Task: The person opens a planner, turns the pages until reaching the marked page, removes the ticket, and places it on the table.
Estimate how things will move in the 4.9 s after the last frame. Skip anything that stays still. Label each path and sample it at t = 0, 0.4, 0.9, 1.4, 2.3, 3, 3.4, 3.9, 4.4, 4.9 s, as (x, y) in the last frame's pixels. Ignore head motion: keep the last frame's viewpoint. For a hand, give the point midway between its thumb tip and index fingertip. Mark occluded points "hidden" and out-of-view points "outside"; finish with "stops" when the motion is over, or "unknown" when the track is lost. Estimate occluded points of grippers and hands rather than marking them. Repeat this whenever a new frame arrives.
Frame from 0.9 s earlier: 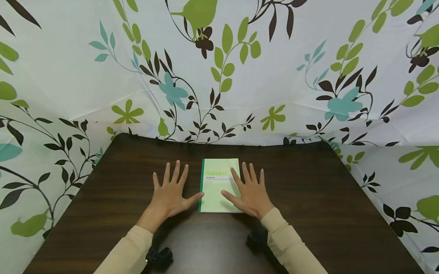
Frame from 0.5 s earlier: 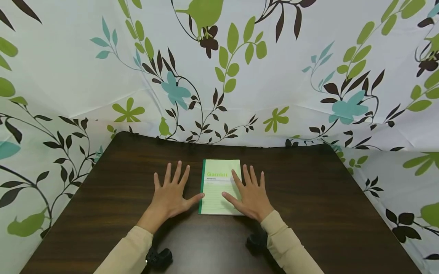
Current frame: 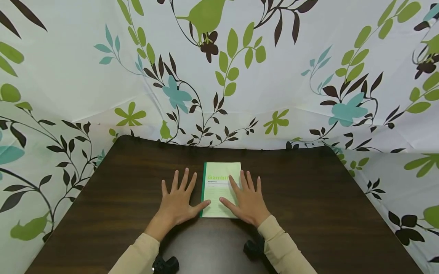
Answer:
light green notebook planner: (222, 190) (222, 190) (222, 190) (222, 190) (223, 187) (222, 188) (223, 188) (219, 186) (201, 189) (201, 189)
left hand: (200, 190) (205, 196) (208, 200) unknown
right hand: (224, 191) (225, 193) (235, 191) (237, 188) (237, 190) (239, 183) (240, 187) (225, 179) (186, 216) (211, 201)

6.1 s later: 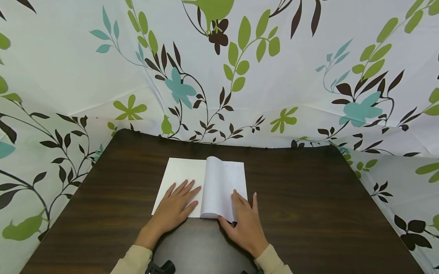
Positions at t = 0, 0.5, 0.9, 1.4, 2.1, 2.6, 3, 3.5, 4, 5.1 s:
right hand: (224, 207) (240, 196) (223, 188) (189, 208) (193, 212) (215, 208) (237, 200) unknown

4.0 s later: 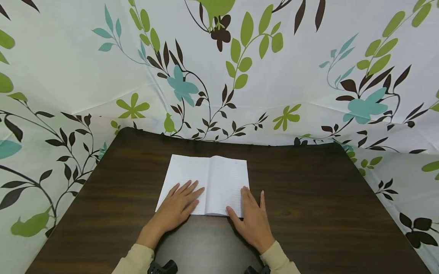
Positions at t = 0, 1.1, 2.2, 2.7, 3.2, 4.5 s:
right hand: (234, 200) (248, 198) (214, 188) (195, 210) (209, 210) (235, 198)

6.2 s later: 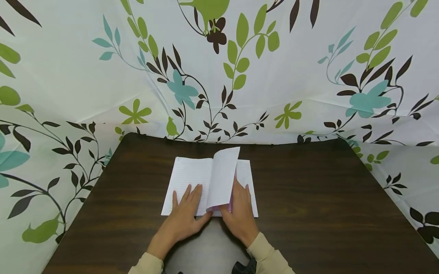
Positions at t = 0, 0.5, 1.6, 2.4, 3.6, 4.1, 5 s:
pink paper ticket: (224, 208) (224, 208) (224, 208) (224, 188) (280, 192) stops
left hand: (203, 200) (181, 183) (207, 203) stops
right hand: (222, 188) (213, 198) (232, 188) (231, 168) (287, 174) (285, 164) (220, 199)

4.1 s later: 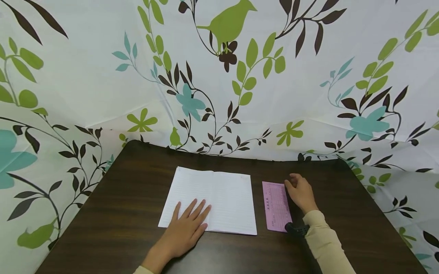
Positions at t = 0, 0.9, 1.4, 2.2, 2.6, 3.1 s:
light green notebook planner: (210, 200) (210, 200) (212, 200) (223, 200) (231, 200) (236, 199)
right hand: (286, 180) (220, 213) (230, 211) (241, 203) (256, 197) (263, 195)

